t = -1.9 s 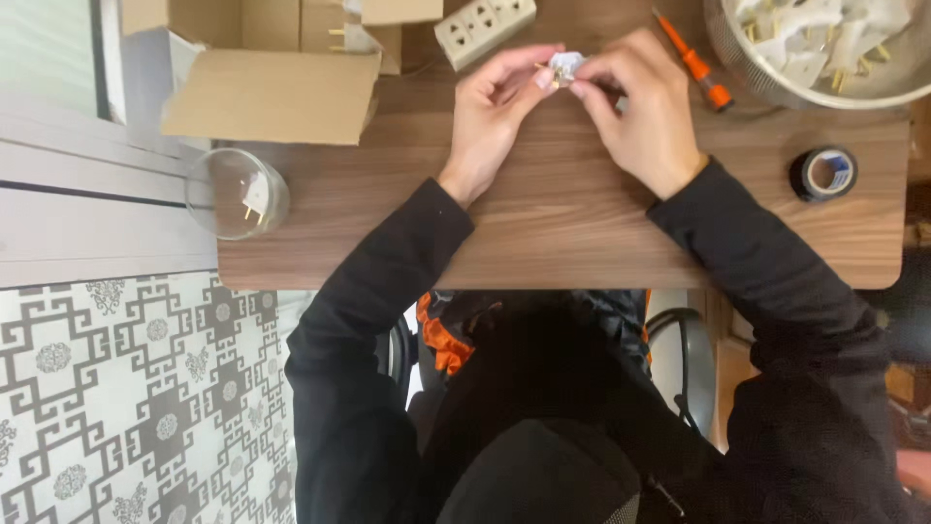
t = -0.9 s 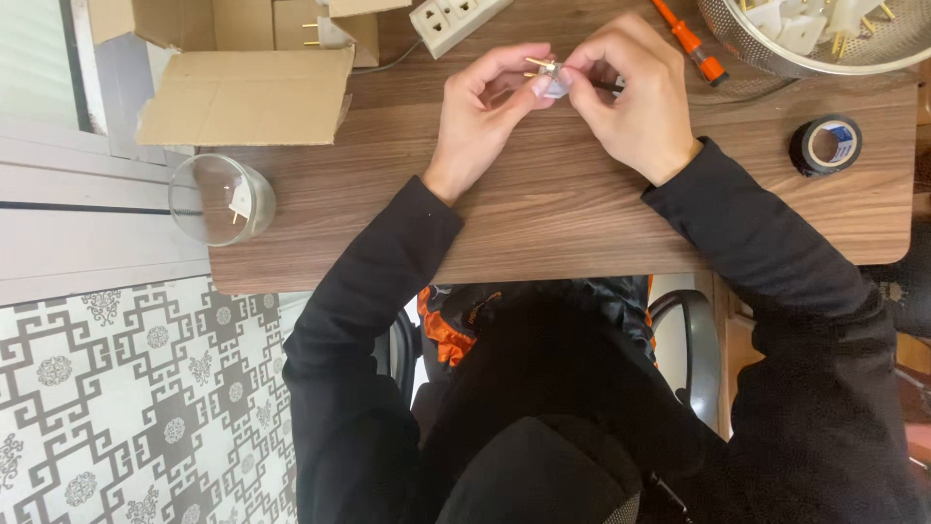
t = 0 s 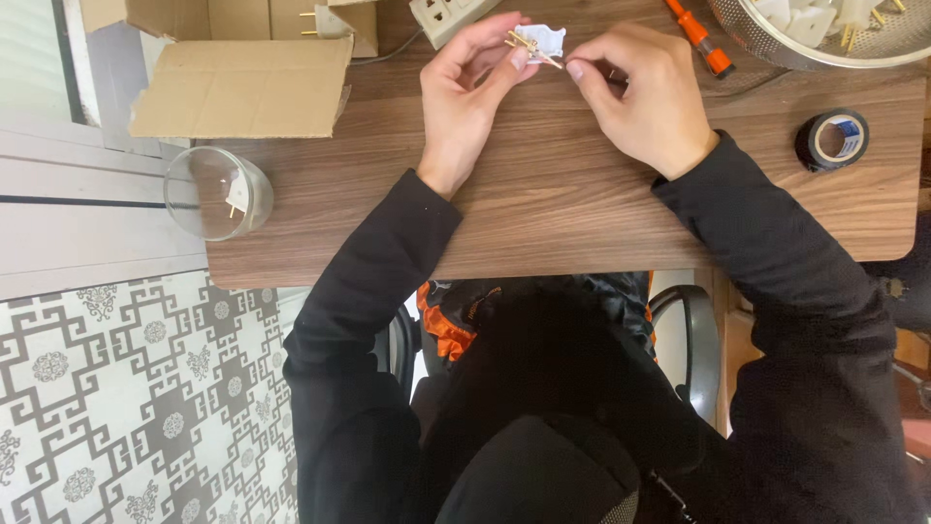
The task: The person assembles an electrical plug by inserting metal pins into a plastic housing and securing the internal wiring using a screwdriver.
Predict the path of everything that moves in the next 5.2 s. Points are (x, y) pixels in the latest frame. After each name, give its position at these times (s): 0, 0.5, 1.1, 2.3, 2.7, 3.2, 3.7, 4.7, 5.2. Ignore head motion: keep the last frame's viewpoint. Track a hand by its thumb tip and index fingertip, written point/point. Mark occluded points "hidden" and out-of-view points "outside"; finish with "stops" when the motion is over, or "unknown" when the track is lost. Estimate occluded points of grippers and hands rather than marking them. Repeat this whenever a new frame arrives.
white plastic plug housing half: (543, 41) (551, 56) (550, 54) (548, 56) (549, 63) (554, 60) (556, 63) (560, 85) (558, 92)
left hand: (527, 56)/(521, 22) (535, 66)/(538, 38) (529, 57)/(536, 27) (524, 54)/(537, 28) (538, 69)/(537, 44) (553, 82)/(546, 43) (554, 86)/(552, 44) (553, 90)/(558, 65) (550, 94)/(553, 68)
right hand: (574, 58)/(574, 73) (582, 51)/(584, 51) (579, 56)/(586, 49) (581, 58)/(576, 55) (568, 65)/(572, 65) (559, 63)/(567, 60) (561, 68)/(568, 68) (565, 63)/(566, 74) (573, 72)/(572, 58)

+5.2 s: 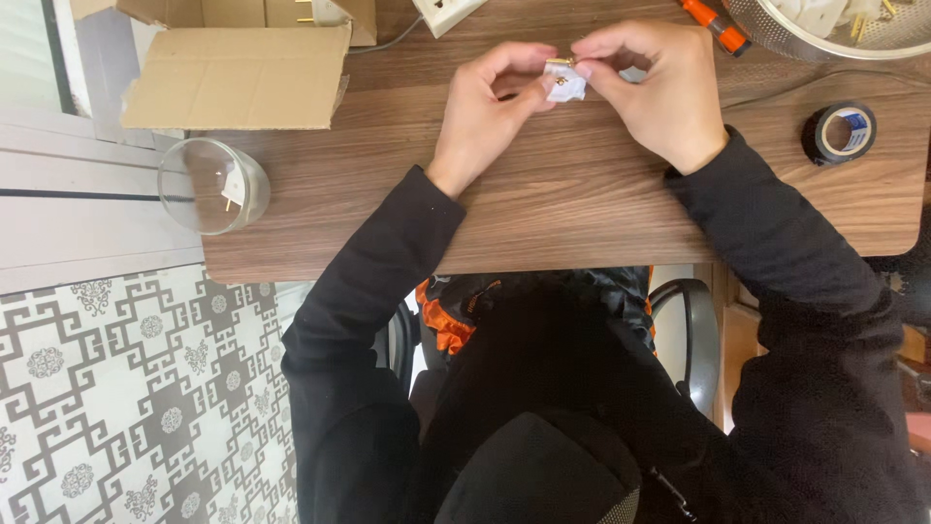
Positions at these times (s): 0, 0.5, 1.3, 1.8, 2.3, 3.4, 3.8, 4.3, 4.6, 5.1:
white plastic plug housing half: (564, 83) (558, 115) (558, 115) (558, 115) (555, 119) (547, 108) (554, 102) stops
grey cable with brass pins: (572, 63) (573, 83) (588, 97) (581, 114) (555, 98) (560, 103) (564, 100) (563, 95) (550, 95) (551, 96)
left hand: (554, 85)/(557, 58) (561, 82)/(554, 48) (571, 107)/(574, 95) (582, 120)/(595, 92) (555, 103)/(566, 69) (542, 83)/(555, 62) (545, 77)/(554, 68) (545, 83)/(550, 69) (549, 79)/(546, 62) (539, 78)/(538, 89)
right hand: (578, 63)/(577, 48) (574, 77)/(585, 64) (637, 106)/(648, 111) (623, 126)/(638, 117) (571, 115)/(573, 111) (574, 108)/(572, 118) (577, 103)/(576, 111) (576, 102)/(579, 98) (571, 104)/(552, 83) (572, 96)/(557, 80)

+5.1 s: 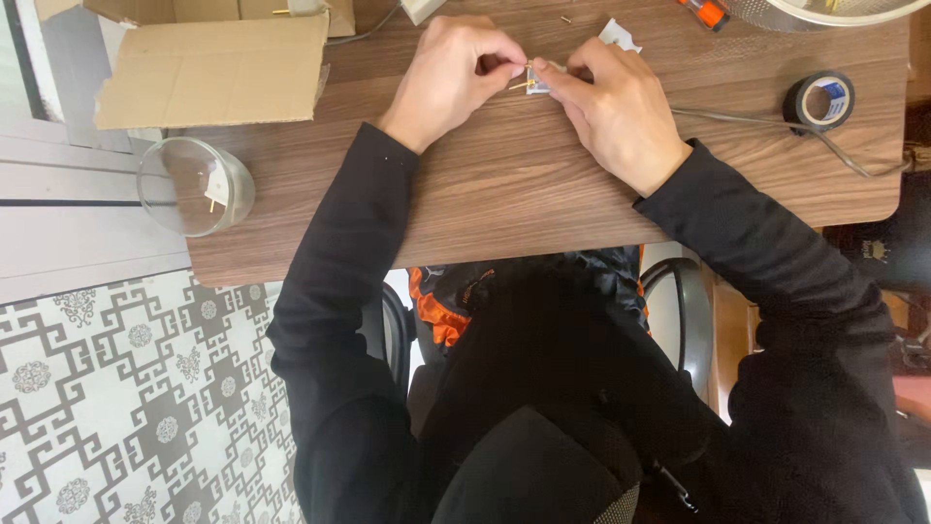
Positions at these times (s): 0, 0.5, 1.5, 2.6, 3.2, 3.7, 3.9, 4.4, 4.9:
grey cable with brass pins: (534, 80) (533, 79) (546, 83) (539, 88) (548, 84) (562, 67) (564, 65) (547, 37) (536, 43)
orange screwdriver: (695, 4) (695, 4) (695, 4) (695, 4) (695, 4) (695, 4) (695, 4) outside (623, 1)
left hand: (521, 63)/(520, 73) (517, 73)/(513, 79) (525, 66)/(531, 73) (524, 68)/(518, 85) (531, 76)/(530, 77) (539, 58)/(537, 63) (552, 61)/(550, 31) (516, 32)/(529, 19) (506, 37)/(514, 18)
right hand: (555, 79)/(539, 63) (553, 88)/(536, 65) (551, 106)/(544, 61) (551, 101)/(546, 82) (550, 102)/(547, 75) (557, 66)/(561, 61) (556, 67)/(560, 62) (685, 7)/outside (671, 10)/(668, 6)

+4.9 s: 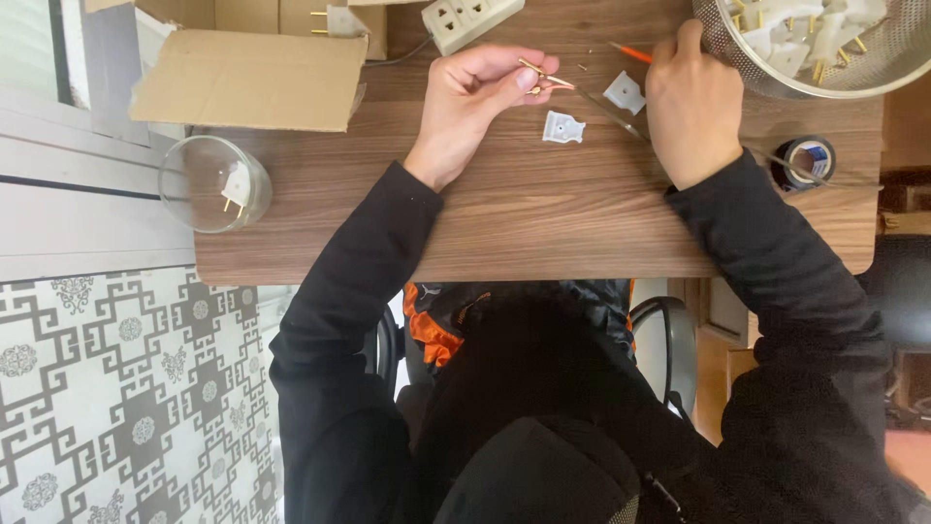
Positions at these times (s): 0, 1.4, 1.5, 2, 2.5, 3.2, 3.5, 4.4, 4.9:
grey cable with brass pins: (561, 84) (536, 76) (537, 76) (538, 75) (545, 81) stops
orange screwdriver: (642, 57) (617, 85) (617, 84) (615, 80) (614, 72) (613, 72) (627, 66) (631, 74) (618, 85)
left hand: (536, 76)/(544, 61) (521, 67)/(523, 40) (521, 66)/(522, 39) (522, 68)/(519, 46) (525, 69)/(525, 46) (529, 69)/(531, 53) stops
right hand: (677, 69)/(674, 66) (616, 87)/(628, 87) (617, 84)/(625, 86) (596, 96)/(626, 81) (606, 80)/(614, 79) (621, 62)/(616, 78) (635, 53)/(629, 67) (616, 75)/(628, 75) (602, 95)/(610, 84)

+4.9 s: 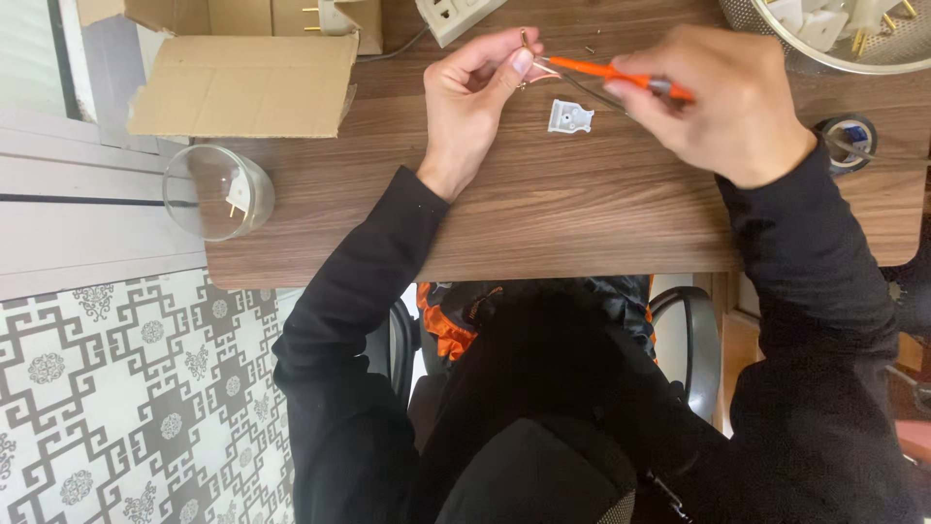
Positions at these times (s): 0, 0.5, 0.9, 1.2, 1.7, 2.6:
grey cable with brass pins: (551, 74) (552, 75) (551, 70) (558, 62) (576, 44) (575, 61)
orange screwdriver: (618, 77) (620, 65) (617, 62) (604, 27) (608, 27) (605, 44)
left hand: (531, 56)/(533, 33) (533, 57)/(535, 37) (531, 50)/(534, 33) (532, 46)/(535, 16) (553, 70)/(556, 37) (574, 90)/(569, 63)
right hand: (607, 83)/(617, 71) (613, 63)/(627, 63) (616, 58)/(626, 59) (604, 43)/(599, 18) (598, 42)/(598, 24) (592, 58)/(598, 37)

